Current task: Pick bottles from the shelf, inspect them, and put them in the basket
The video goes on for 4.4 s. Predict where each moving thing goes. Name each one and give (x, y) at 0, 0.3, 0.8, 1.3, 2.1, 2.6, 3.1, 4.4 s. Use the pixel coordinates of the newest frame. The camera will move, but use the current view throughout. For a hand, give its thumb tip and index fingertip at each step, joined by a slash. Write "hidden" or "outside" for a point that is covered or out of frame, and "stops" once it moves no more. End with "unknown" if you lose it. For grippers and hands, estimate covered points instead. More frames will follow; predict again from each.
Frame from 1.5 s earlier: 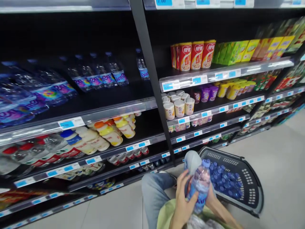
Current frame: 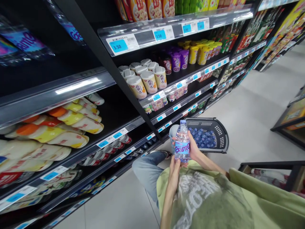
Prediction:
small Ganten water bottle with blue label: (182, 144) (180, 144) (184, 149) (183, 148) (184, 150) (184, 150) (183, 161) (203, 156)
left hand: (178, 157)/(181, 156) (187, 160)/(175, 148) (178, 165)/(186, 160) (179, 158)/(177, 151) (181, 163)/(185, 162) unknown
right hand: (186, 130)/(178, 135) (183, 131)/(177, 135) (187, 128)/(181, 132) (182, 129)/(184, 131) (182, 129)/(181, 133) (177, 131)/(178, 134) unknown

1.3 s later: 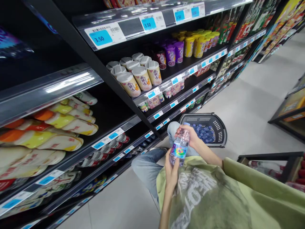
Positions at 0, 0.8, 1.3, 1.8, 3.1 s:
small Ganten water bottle with blue label: (180, 146) (182, 149) (182, 148) (180, 159) (201, 153)
left hand: (177, 157)/(174, 149) (179, 161)/(183, 160) unknown
right hand: (179, 127)/(181, 129) (178, 128)/(177, 131) (174, 129)/(175, 132) unknown

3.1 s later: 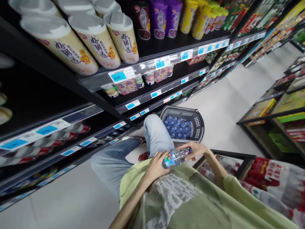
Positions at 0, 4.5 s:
small Ganten water bottle with blue label: (176, 157) (192, 127)
left hand: (168, 168)/(171, 152) (168, 118)/(169, 120)
right hand: (185, 161)/(176, 151) (190, 124)/(193, 123)

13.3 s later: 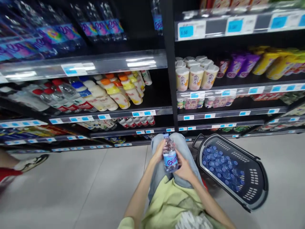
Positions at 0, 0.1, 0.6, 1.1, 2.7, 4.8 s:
small Ganten water bottle with blue label: (170, 155) (169, 153) (166, 149) (168, 147) (172, 149) (172, 150)
left hand: (166, 138)/(170, 141) (165, 138)/(170, 140) (158, 142)/(163, 137) (159, 141)/(166, 135) (163, 140)/(165, 138) (160, 139)/(161, 138)
right hand: (171, 168)/(173, 148) (172, 167)/(173, 150) (173, 163)/(173, 153) (174, 161)/(175, 150) (174, 159)/(180, 149) (176, 159)/(179, 155)

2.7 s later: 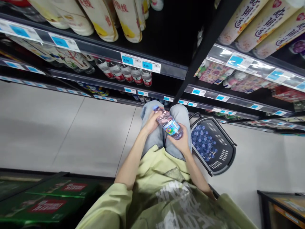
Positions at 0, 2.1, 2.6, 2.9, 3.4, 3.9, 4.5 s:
left hand: (162, 111)/(163, 109) (158, 109)/(158, 109) (157, 109)/(156, 106) (157, 109)/(158, 106) (157, 109)/(157, 106) (157, 110)/(157, 106) (154, 116)/(156, 106)
right hand: (168, 135)/(176, 125) (171, 136)/(174, 131) (167, 136)/(176, 125) (170, 136)/(175, 130) (168, 135)/(177, 126) stops

